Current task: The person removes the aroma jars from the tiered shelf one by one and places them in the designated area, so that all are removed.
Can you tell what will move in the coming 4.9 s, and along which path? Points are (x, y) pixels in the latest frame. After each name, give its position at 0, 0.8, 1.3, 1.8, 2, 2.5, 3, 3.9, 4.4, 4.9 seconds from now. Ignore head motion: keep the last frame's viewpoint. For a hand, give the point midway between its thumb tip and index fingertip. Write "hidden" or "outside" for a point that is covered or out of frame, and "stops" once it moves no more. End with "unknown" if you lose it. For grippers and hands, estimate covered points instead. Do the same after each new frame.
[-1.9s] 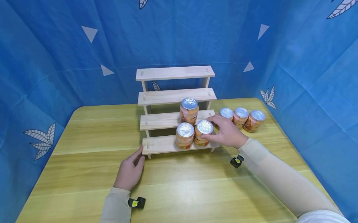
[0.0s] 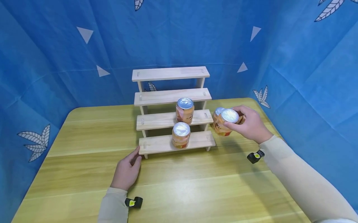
orange aroma jar with silver lid: (226, 122) (236, 128) (230, 131) (226, 130) (226, 130) (225, 130) (225, 130) stops
right hand: (227, 118) (237, 123) (230, 127) (228, 126) (227, 125) (226, 124) (226, 124) (216, 114) (203, 111) (187, 107)

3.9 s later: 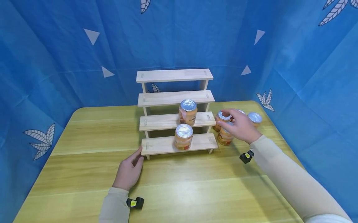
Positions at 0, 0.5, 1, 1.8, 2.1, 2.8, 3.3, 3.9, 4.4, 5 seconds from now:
orange aroma jar with silver lid: (188, 112) (188, 112) (188, 112) (195, 114) (204, 118) (224, 124) (244, 120) (255, 123) (248, 132) (244, 135)
right hand: (219, 116) (205, 113) (190, 109) (194, 111) (204, 114) (224, 119) (243, 115) (256, 118) (248, 127) (244, 128)

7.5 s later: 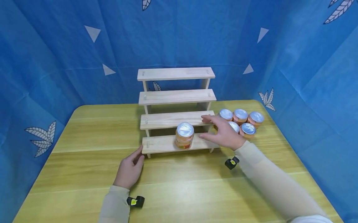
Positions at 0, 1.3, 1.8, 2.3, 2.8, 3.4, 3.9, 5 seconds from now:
orange aroma jar with silver lid: (185, 135) (184, 135) (188, 134) (200, 133) (212, 129) (231, 123) (253, 118) (269, 127)
right hand: (202, 125) (185, 131) (188, 130) (200, 129) (213, 124) (232, 117) (255, 111) (272, 122)

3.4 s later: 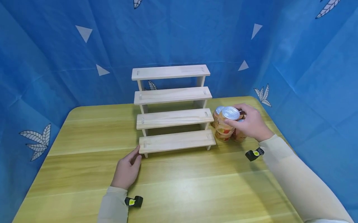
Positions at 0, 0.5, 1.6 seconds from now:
orange aroma jar with silver lid: (227, 121) (249, 115) (265, 124)
right hand: (228, 115) (250, 108) (267, 119)

